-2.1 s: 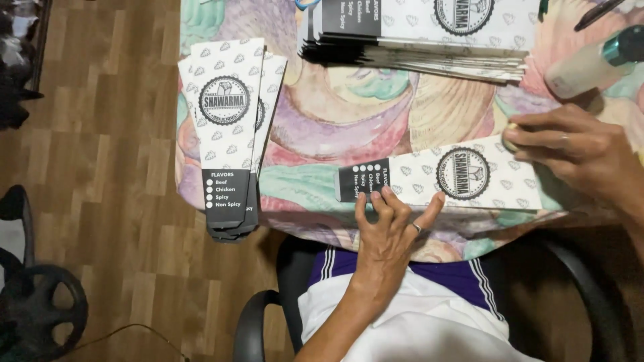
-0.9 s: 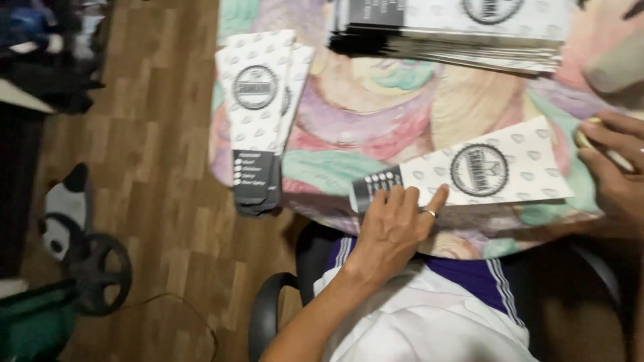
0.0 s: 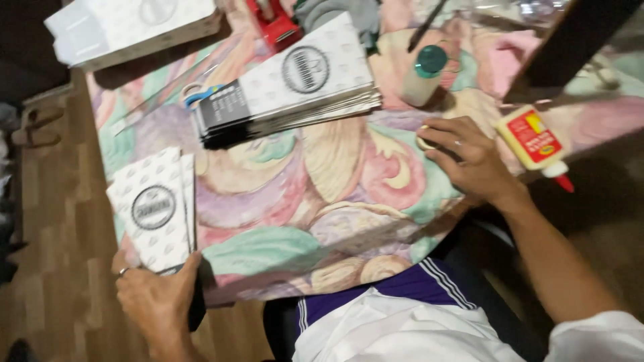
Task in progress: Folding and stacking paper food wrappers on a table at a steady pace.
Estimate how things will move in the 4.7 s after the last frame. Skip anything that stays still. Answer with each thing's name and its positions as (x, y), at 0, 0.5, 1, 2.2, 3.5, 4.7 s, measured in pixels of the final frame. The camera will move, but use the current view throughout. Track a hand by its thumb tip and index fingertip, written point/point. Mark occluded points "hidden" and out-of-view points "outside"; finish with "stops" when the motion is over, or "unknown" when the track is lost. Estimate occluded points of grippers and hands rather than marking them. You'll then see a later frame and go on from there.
yellow tape roll: (427, 139) (439, 125) (436, 131) hidden (434, 128) (434, 128)
fanned stack of shawarma wrappers: (161, 223) (159, 227) (159, 233) (194, 240) (184, 237) (184, 237)
folded shawarma wrapper: (154, 219) (155, 224) (161, 229) (244, 234) (341, 199) (475, 284)
folded shawarma wrapper: hidden hidden hidden hidden (266, 173) (280, 160)
left hand: (200, 254)/(129, 262) (227, 263)/(130, 251) (204, 288)/(142, 264) (217, 312)/(220, 267) (301, 215)/(294, 220) (275, 177)/(274, 174)
right hand: (425, 150)/(420, 134) (437, 134)/(437, 117) (435, 139)/(439, 121) (266, 176)/(269, 157) (367, 182)/(362, 177) (518, 319)/(515, 305)

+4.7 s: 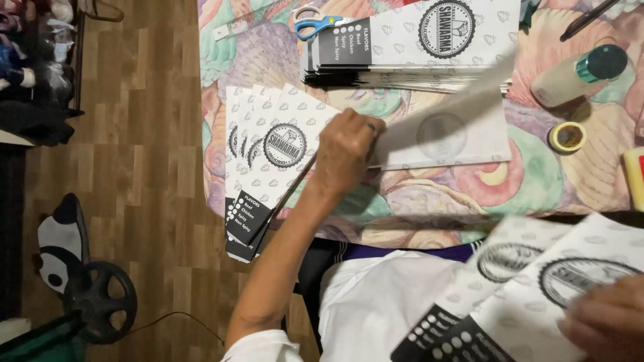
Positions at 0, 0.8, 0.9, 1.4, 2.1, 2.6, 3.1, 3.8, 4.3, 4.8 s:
folded shawarma wrapper: (533, 297) (454, 216) (449, 212) (445, 207) (513, 149) (420, 150) (415, 155) (406, 156) (406, 156) hidden
bunch of nested shawarma wrappers: hidden hidden hidden hidden hidden hidden hidden (303, 153) (458, 164) (451, 220)
left hand: (373, 133)/(376, 131) (423, 208)/(416, 205) (419, 203)/(411, 200) (406, 166)/(402, 165) (394, 168)/(388, 173) (377, 172)/(368, 138) (395, 185)/(383, 129) (273, 168)/(272, 171) (395, 203)/(384, 201) (422, 144)/(413, 146)
right hand: (569, 341)/(568, 327) (456, 199)/(451, 192) (452, 199)/(441, 181) (464, 223)/(468, 208) (569, 172)/(550, 131) (442, 187)/(430, 149) (446, 193)/(425, 132) (428, 186)/(413, 137) (456, 204)/(433, 187) (500, 250)/(495, 239)

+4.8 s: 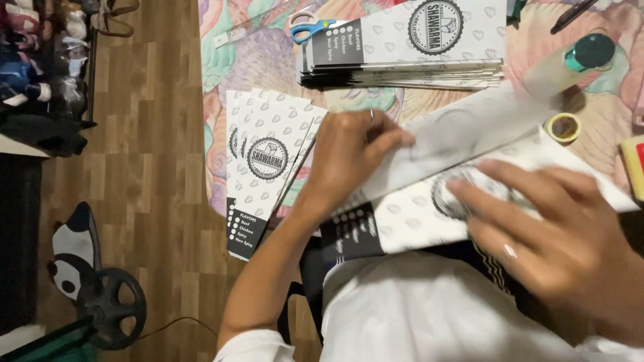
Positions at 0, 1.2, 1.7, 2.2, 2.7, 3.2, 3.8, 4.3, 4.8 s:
bunch of nested shawarma wrappers: (438, 206) (476, 221) (459, 205) (458, 216) (511, 313) (476, 256) (445, 217) (460, 211) (451, 209)
left hand: (411, 135)/(403, 138) (457, 236)/(450, 217) (444, 212)/(430, 211) (449, 213)/(435, 208) (387, 103)/(376, 106) (421, 161)/(416, 141) (427, 155)/(419, 111) (419, 163)/(415, 121) (440, 196)/(428, 193)
right hand: (485, 233)/(482, 223) (507, 232)/(504, 226) (484, 207)/(469, 195) (474, 201)/(479, 193) (545, 325)/(529, 311) (512, 262)/(502, 259) (471, 213)/(471, 205) (508, 207)/(502, 186) (480, 201)/(466, 182)

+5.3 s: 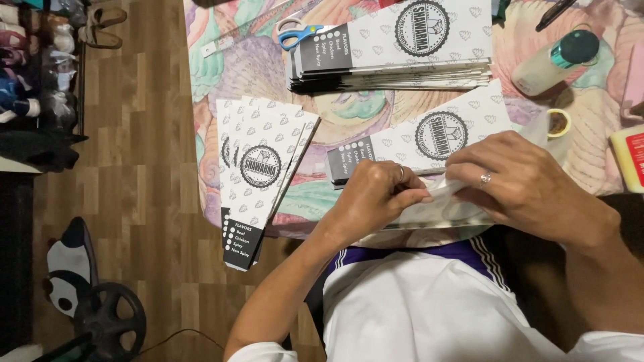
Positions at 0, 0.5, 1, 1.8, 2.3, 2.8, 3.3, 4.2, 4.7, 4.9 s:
bunch of nested shawarma wrappers: (443, 209) (440, 213) (433, 216) (464, 262) (328, 242) (264, 183) stops
folded shawarma wrapper: hidden hidden hidden (408, 124) (139, 64) (187, 39) (406, 88) (424, 140) (431, 141) (425, 141)
left hand: (431, 195)/(422, 193) (436, 202)/(420, 203) (425, 185)/(402, 199) (352, 92)/(347, 93) outside (46, 89)/(49, 81) (301, 64)/(297, 56) (338, 133)/(344, 126) (388, 172)/(379, 134) (401, 173)/(398, 127)
right hand: (457, 189)/(453, 177) (458, 192)/(451, 176) (454, 194)/(461, 192) (515, 256)/(488, 237) (369, 210)/(357, 196) (290, 196)/(293, 139) (490, 77)/(513, 52) (495, 103)/(498, 96) (479, 124)/(475, 102) (418, 174)/(408, 133)

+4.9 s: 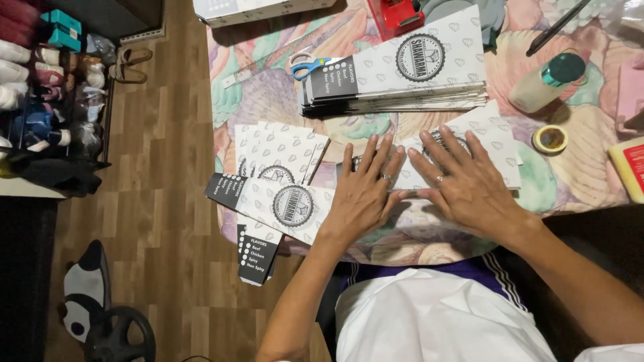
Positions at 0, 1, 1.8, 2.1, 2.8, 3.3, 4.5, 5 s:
left hand: (407, 190)/(402, 147) (397, 185)/(392, 156) (392, 184)/(396, 148) (403, 189)/(396, 151) (395, 196)/(398, 146) (424, 183)/(409, 138) (283, 244)/(291, 213) (242, 205)/(236, 200)
right hand: (422, 190)/(411, 152) (433, 182)/(425, 165) (414, 223)/(409, 186) (482, 211)/(493, 180) (465, 192)/(424, 131) (444, 198)/(427, 138) (468, 185)/(480, 136) (471, 190)/(479, 140)

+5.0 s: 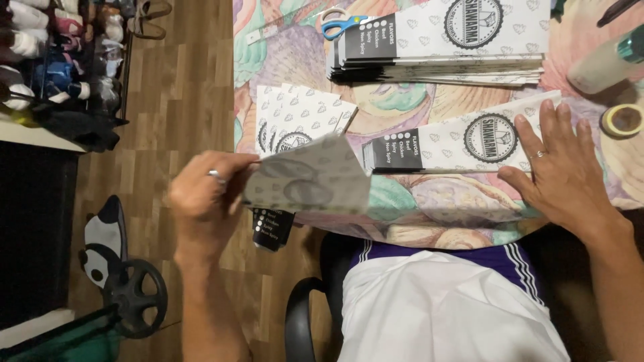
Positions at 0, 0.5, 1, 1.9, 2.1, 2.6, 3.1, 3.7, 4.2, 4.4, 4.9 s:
bunch of nested shawarma wrappers: (307, 176) (481, 176) (491, 251) (504, 225) (492, 218) (482, 219) (521, 320) (492, 229) (486, 215) (485, 215) (518, 269)
folded shawarma wrapper: hidden hidden (462, 124) (476, 125) (476, 125) (476, 125) hidden hidden hidden hidden hidden
left hand: (261, 166)/(256, 160) (435, 151)/(425, 147) (450, 82)/(433, 90) (498, 220)/(487, 214) (464, 210)/(471, 207) (481, 208)/(469, 205) (440, 80)/(437, 83) (467, 162)/(462, 152) (479, 205)/(468, 202) (481, 208)/(472, 204) (427, 83)/(425, 80)
right hand: (504, 173)/(521, 119) (505, 185)/(509, 152) (549, 311)/(535, 290) (532, 229)/(522, 219) (516, 211)/(511, 197) (506, 203)/(511, 200) outside/(533, 335) (552, 239)/(529, 231) (522, 202)/(507, 189) (503, 203)/(505, 186) (544, 306)/(542, 312)

